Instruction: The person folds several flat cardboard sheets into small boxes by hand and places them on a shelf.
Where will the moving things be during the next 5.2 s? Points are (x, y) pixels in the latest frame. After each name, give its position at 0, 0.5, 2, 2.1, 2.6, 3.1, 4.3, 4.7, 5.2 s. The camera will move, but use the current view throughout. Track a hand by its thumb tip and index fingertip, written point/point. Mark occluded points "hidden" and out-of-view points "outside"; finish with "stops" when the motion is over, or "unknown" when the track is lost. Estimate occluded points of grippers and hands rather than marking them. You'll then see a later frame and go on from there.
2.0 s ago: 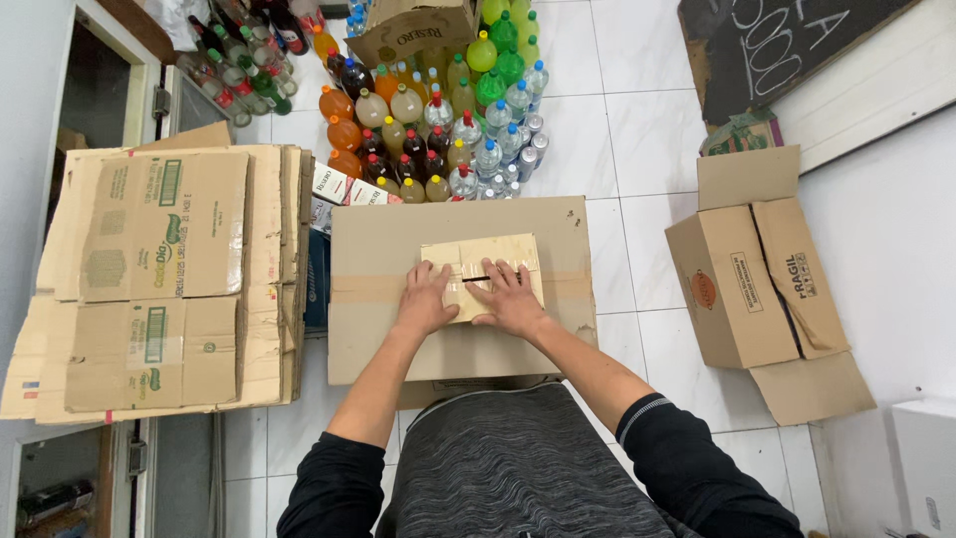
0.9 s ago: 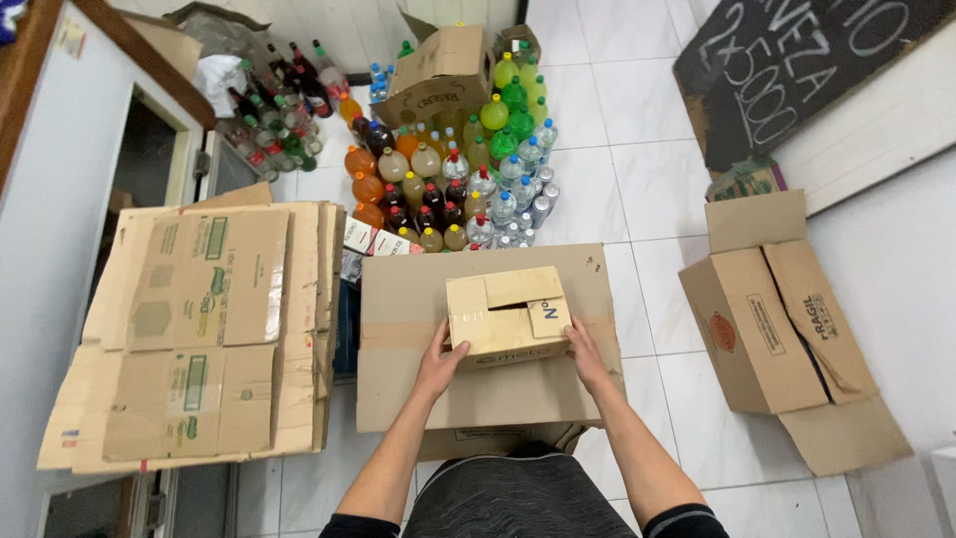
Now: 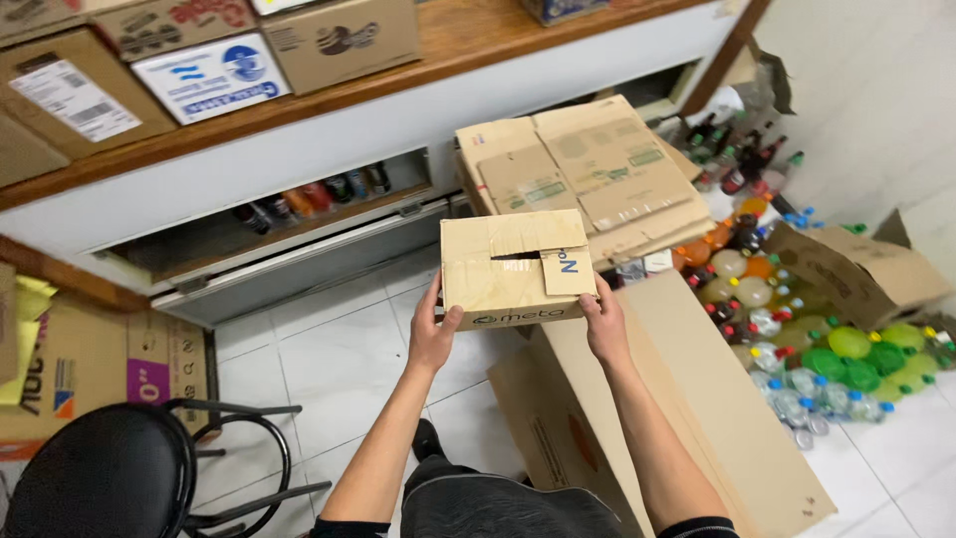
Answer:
small tan Meta cardboard box: (517, 267) (325, 218) outside outside outside outside hidden hidden hidden
brown cardboard box with green Dia print: (575, 176) (575, 176) (575, 176) (575, 176) (575, 176) (575, 176) (583, 190) (585, 185) (608, 183)
left hand: (462, 305)/(440, 270) (266, 268)/(243, 250) outside outside outside (341, 161)/(335, 155) (552, 159)/(553, 142) (566, 158)/(562, 152) (595, 151)/(591, 146)
right hand: (581, 292)/(587, 266) (385, 230)/(395, 199) outside outside outside (411, 185)/(413, 185) (606, 243)/(617, 256) (614, 235)/(619, 247) (663, 231)/(652, 251)

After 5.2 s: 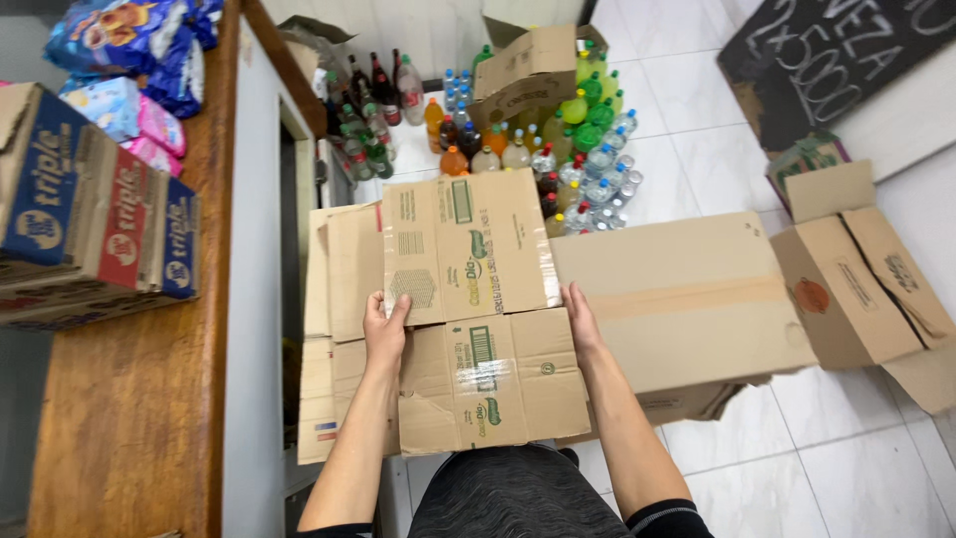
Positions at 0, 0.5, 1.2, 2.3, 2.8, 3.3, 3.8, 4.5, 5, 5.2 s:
brown cardboard box with green Dia print: (478, 309) (666, 337) (785, 290) (816, 255) (814, 254) (795, 257) (791, 261) (794, 264) (786, 264) (795, 260)
left hand: (405, 295)/(391, 295) (532, 318)/(522, 316) (677, 374)/(659, 367) (726, 289)/(701, 262) (711, 294)/(702, 231) (670, 274)/(644, 239) (644, 272)/(640, 247) (667, 275)/(652, 255) (673, 276)/(660, 255) (702, 255)/(688, 242)
right hand: (568, 280)/(553, 283) (709, 354)/(699, 333) (793, 248)/(778, 228) (842, 260)/(830, 241) (809, 276)/(786, 263) (772, 265)/(768, 199) (741, 311)/(718, 267) (740, 335)/(725, 298) (730, 337)/(715, 302) (727, 323)/(701, 275)

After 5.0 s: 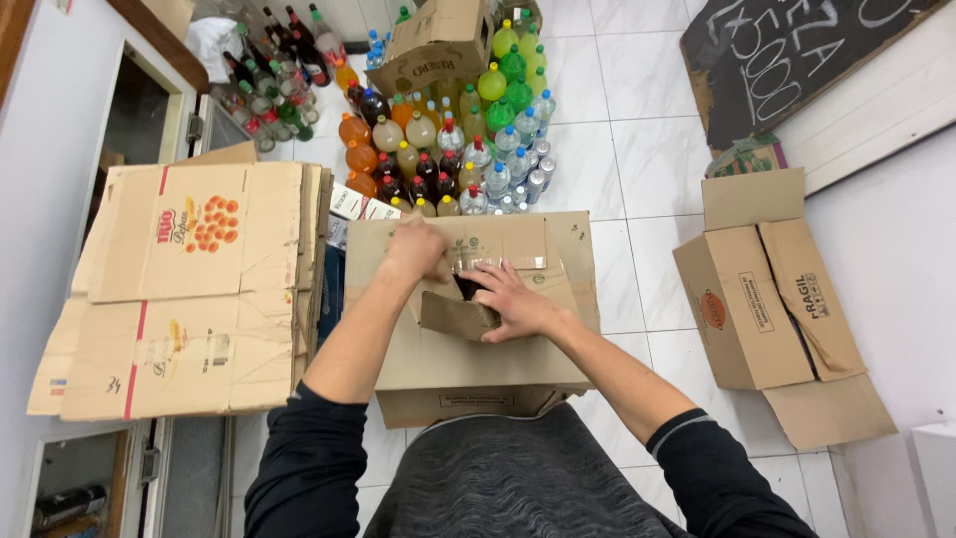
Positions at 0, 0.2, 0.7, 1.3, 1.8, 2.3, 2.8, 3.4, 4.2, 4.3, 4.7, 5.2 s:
brown cardboard box with green Dia print: (490, 273) (489, 272) (491, 266) (485, 245) (484, 272) (485, 276) (483, 278) (470, 280) (477, 284) (482, 281) (488, 277) (491, 286)
left hand: (447, 273)/(442, 249) (458, 254)/(460, 239) (460, 284)/(449, 245) (365, 271)/(389, 270) (400, 306)/(399, 290) (476, 290)/(463, 237) (466, 294)/(470, 243) (397, 299)/(377, 259) (412, 303)/(417, 291) (419, 292)/(422, 282) (440, 283)/(435, 270) (463, 281)/(462, 272)
right hand: (482, 344)/(475, 305) (484, 329)/(467, 275) (477, 304)/(491, 261) (609, 246)/(575, 252) (580, 281)/(569, 271) (568, 292)/(576, 278) (535, 304)/(523, 291) (512, 259)/(496, 222) (469, 340)/(462, 315) (476, 343)/(472, 316) (476, 345)/(471, 325) (466, 330)/(462, 286)

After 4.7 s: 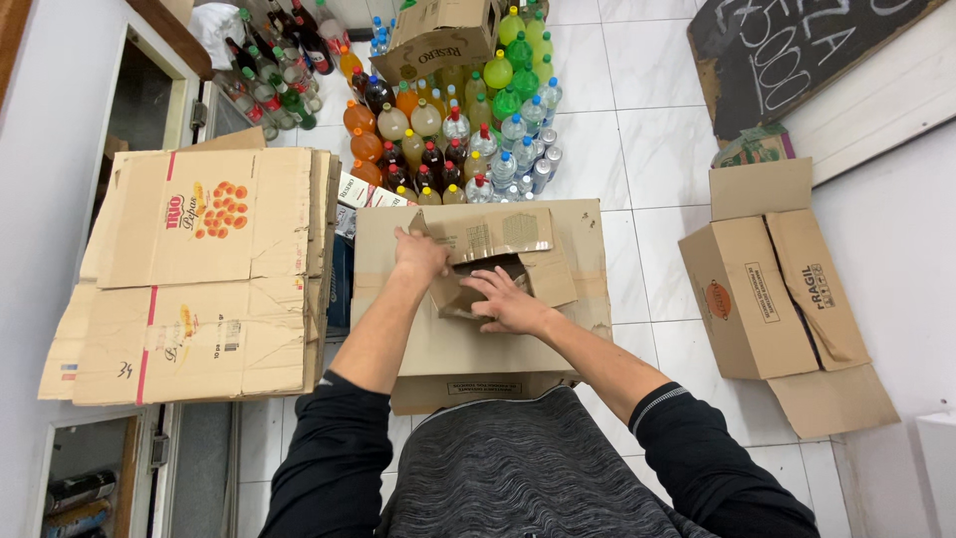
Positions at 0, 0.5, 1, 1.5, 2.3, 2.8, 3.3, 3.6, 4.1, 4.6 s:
brown cardboard box with green Dia print: (494, 266) (497, 275) (496, 271) (351, 233) outside outside outside outside outside outside
left hand: (446, 272)/(441, 259) (469, 270)/(468, 261) (453, 301)/(421, 288) (297, 331)/(237, 313) outside outside outside outside outside outside
right hand: (483, 335)/(478, 314) (473, 319)/(468, 274) (542, 295)/(568, 276) (451, 223)/(449, 195) (8, 256)/(57, 265) outside outside outside outside outside

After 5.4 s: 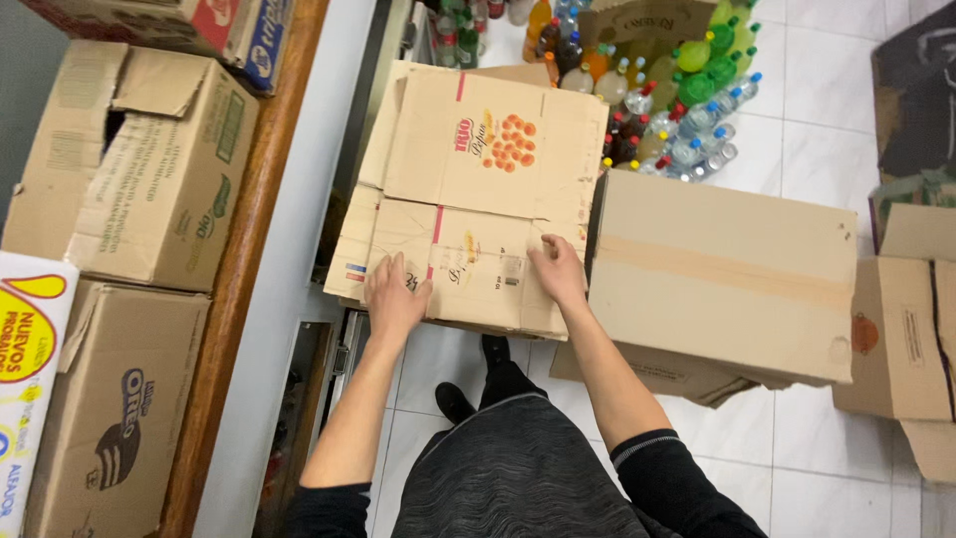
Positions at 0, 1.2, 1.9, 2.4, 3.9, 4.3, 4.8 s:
Trio Pepas cardboard box with red print: (481, 202) (502, 225) (579, 242) (748, 276) (825, 275) (849, 247) (814, 221)
left hand: (430, 283)/(401, 254) (390, 203)/(387, 207) (410, 282)/(413, 289) (545, 322)/(544, 330) (808, 290)/(779, 275) (826, 284)/(802, 266) (804, 267)/(816, 178)
right hand: (529, 251)/(544, 237) (619, 215)/(582, 228) (725, 273)/(741, 240) (934, 297)/outside outside outside outside

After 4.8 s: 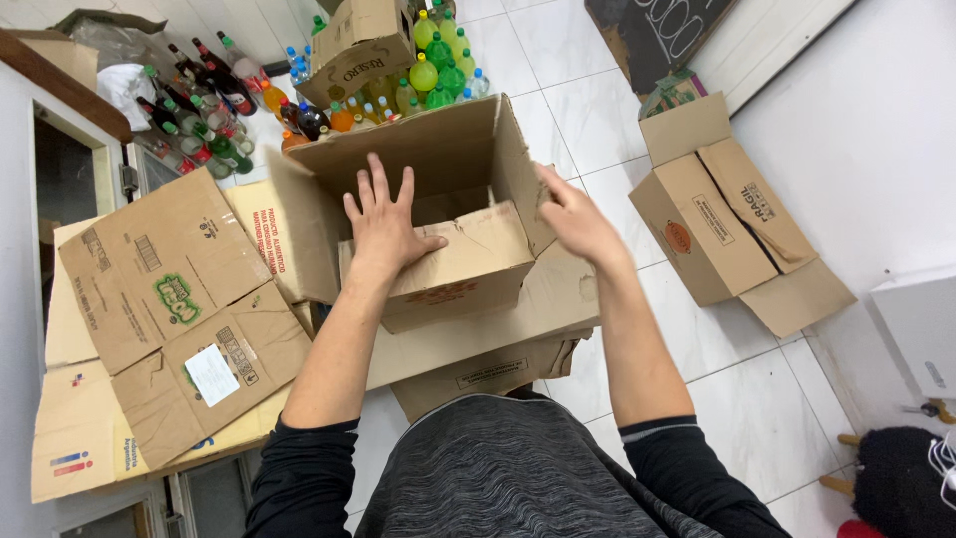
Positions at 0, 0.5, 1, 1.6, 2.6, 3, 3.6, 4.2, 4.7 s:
Trio Pepas cardboard box with red print: (426, 209) (414, 207) (418, 204) (413, 207) (443, 214) (446, 213) (450, 214) (434, 196) (445, 201)
left hand: (445, 250)/(408, 173) (413, 233)/(375, 139) (426, 229)/(416, 141) (319, 254)/(301, 216) (347, 271)/(348, 217) (389, 221)/(378, 197) (412, 215)/(423, 208) (379, 212)/(364, 185) (389, 228)/(357, 212)
right hand: (544, 213)/(535, 160) (541, 217)/(519, 166) (474, 244)/(470, 207) (452, 185)/(445, 113) (429, 268)/(411, 212) (441, 277)/(431, 238) (437, 273)/(409, 221) (437, 215)/(438, 171) (522, 177)/(525, 177)

